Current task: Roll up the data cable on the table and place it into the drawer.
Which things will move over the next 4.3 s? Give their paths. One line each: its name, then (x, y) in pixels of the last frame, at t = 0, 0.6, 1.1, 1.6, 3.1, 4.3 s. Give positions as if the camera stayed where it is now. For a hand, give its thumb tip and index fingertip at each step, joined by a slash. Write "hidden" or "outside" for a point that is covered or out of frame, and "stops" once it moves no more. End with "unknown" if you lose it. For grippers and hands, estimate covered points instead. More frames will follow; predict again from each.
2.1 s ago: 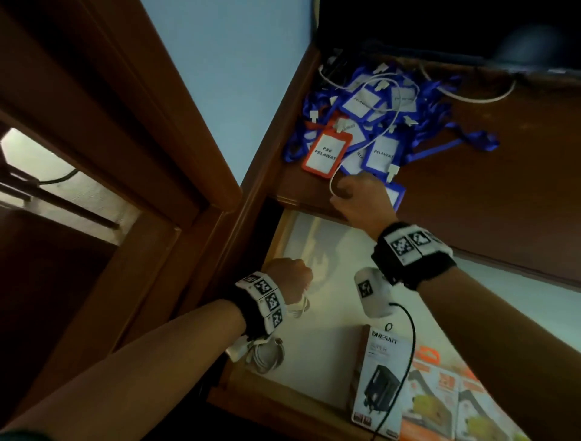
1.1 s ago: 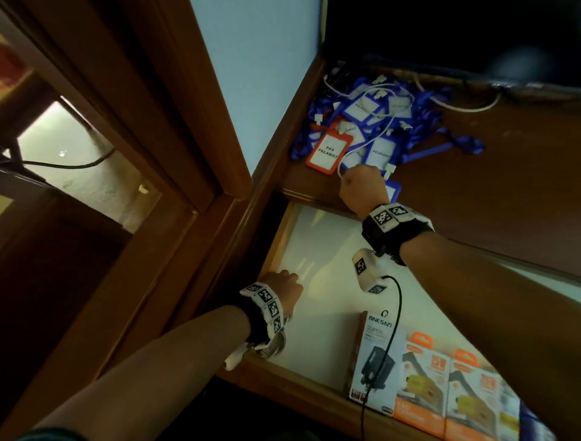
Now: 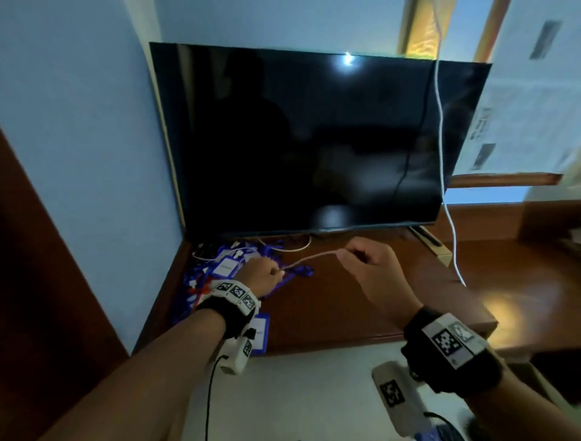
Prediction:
white data cable: (310, 257) (378, 238) (362, 258) (363, 288) (377, 272) (399, 294)
left hand: (282, 268)/(274, 281) (261, 222)/(256, 227) (253, 209)/(245, 216) (257, 200)/(259, 213) (310, 250)/(332, 267) (376, 262)/(392, 283)
right hand: (337, 252)/(346, 268) (503, 249)/(506, 261) unknown

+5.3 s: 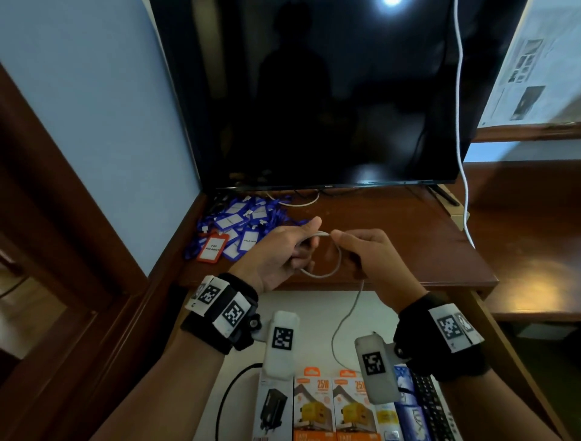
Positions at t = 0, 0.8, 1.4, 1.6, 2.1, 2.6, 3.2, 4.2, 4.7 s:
white data cable: (323, 254) (246, 221) (248, 233) (255, 264) (282, 267) (266, 213) (245, 192) (292, 236) (262, 219)
left hand: (319, 218)/(315, 248) (211, 201)/(219, 211) (234, 202)/(250, 238) (258, 228)/(272, 258) (266, 231)/(264, 272) (243, 188)/(229, 213) (224, 171)/(244, 183) (279, 207)/(286, 231) (240, 196)/(254, 213)
right hand: (333, 229)/(330, 253) (330, 266)/(345, 273) (258, 268)/(272, 286) (268, 247)/(273, 271) (297, 229)/(302, 250) (337, 241)/(348, 249) (299, 256)/(305, 263) (313, 211)/(314, 228) (326, 260)/(331, 266)

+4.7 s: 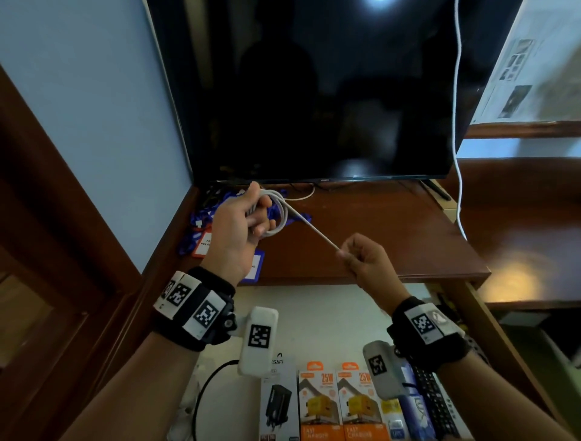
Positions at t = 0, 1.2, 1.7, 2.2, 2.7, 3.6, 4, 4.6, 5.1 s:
white data cable: (275, 212) (309, 253) (307, 253) (299, 258) (294, 239) (316, 240) (319, 240) (314, 246) (314, 245)
left hand: (254, 187)/(270, 205) (316, 221)/(312, 253) (309, 217)/(311, 245) (297, 252)/(300, 237) (286, 230)/(288, 222) (307, 232)/(314, 237) (309, 235)/(313, 237) (305, 239)/(309, 241) (318, 242)/(327, 245)
right hand: (338, 254)/(344, 260) (316, 231)/(315, 224) (307, 236)/(310, 252) (314, 241)/(309, 245) (319, 243)/(317, 249) (332, 247)/(331, 248) (329, 239)/(328, 242) (323, 251)/(314, 254) (327, 246)/(317, 251)

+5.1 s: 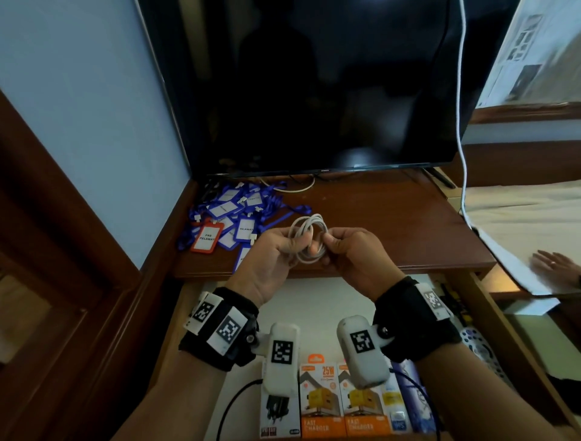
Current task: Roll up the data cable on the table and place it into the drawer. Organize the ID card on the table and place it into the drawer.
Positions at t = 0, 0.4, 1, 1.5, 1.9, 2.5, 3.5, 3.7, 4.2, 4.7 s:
white data cable: (309, 238) (311, 240) (325, 233) (328, 233) (332, 247) (341, 280) (234, 330) (209, 335) hidden hidden
left hand: (312, 235)/(321, 238) (319, 251)/(320, 259) (308, 228)/(308, 215) (299, 220)/(304, 234) (319, 251)/(333, 247) (333, 266)/(333, 264) (234, 327)/(233, 320) (215, 331)/(214, 326) (205, 330)/(204, 330) (205, 338)/(208, 334)
right hand: (323, 239)/(313, 244) (325, 237)/(318, 244) (343, 235)/(335, 242) (341, 236)/(334, 242) (346, 243)/(337, 250) (352, 278)/(350, 285) (256, 311)/(259, 320) (254, 299)/(257, 304) (230, 259)/(258, 253) (237, 262)/(264, 254)

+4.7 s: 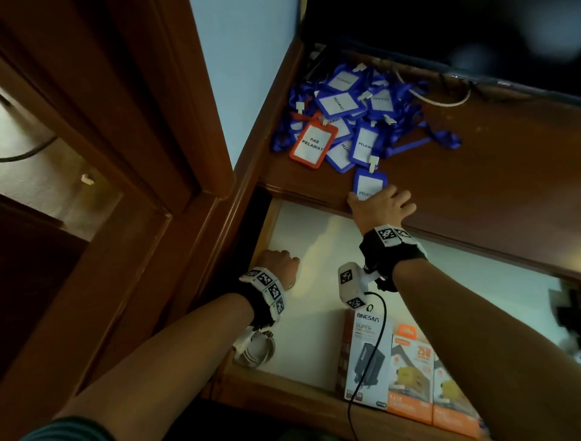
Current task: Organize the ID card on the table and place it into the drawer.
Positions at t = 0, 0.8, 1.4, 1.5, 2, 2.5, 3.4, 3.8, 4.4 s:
blue ID card with lanyard: (369, 187) (390, 237) (492, 303) (522, 325) (580, 356) (553, 376) (499, 342) (488, 354) (503, 395)
left hand: (288, 268)/(289, 262) (319, 233)/(328, 208) (423, 162)/(427, 157) (407, 154)/(412, 147) (450, 227)/(452, 215) (548, 348)/(535, 336) (489, 321)/(499, 294) (460, 336)/(471, 296) (452, 384)/(459, 346)
right hand: (351, 194)/(386, 194) (371, 238)/(389, 228) (470, 306)/(485, 296) (485, 311)/(503, 316) (565, 347)/(568, 348) (544, 370)/(537, 345) (486, 338)/(472, 324) (485, 356)/(475, 357) (498, 383)/(504, 398)

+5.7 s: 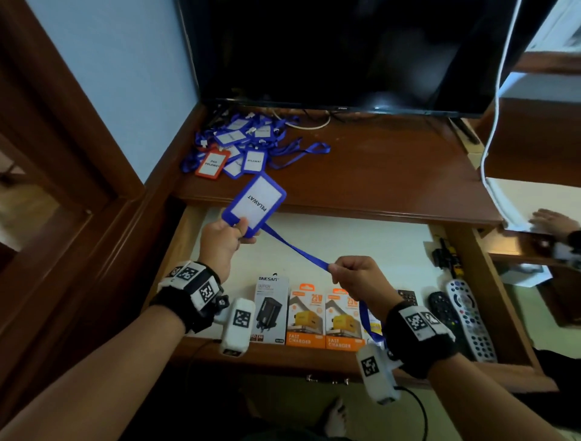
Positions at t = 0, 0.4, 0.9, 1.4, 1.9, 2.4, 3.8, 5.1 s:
blue ID card with lanyard: (255, 205) (291, 248) (311, 301) (289, 211) (248, 194) (270, 263) (216, 309) (246, 328)
left hand: (244, 219)/(246, 218) (280, 260)/(274, 265) (291, 295)/(294, 293) (274, 227)/(279, 226) (236, 211)/(236, 214) (245, 264)/(248, 258) (213, 295)/(210, 288) (244, 307)/(243, 290)
right hand: (329, 266)/(337, 283) (319, 246)/(313, 260) (333, 244)/(325, 255) (303, 236)/(299, 247) (281, 233)/(281, 251) (261, 230)/(271, 246) (247, 302)/(254, 284) (255, 307)/(257, 291)

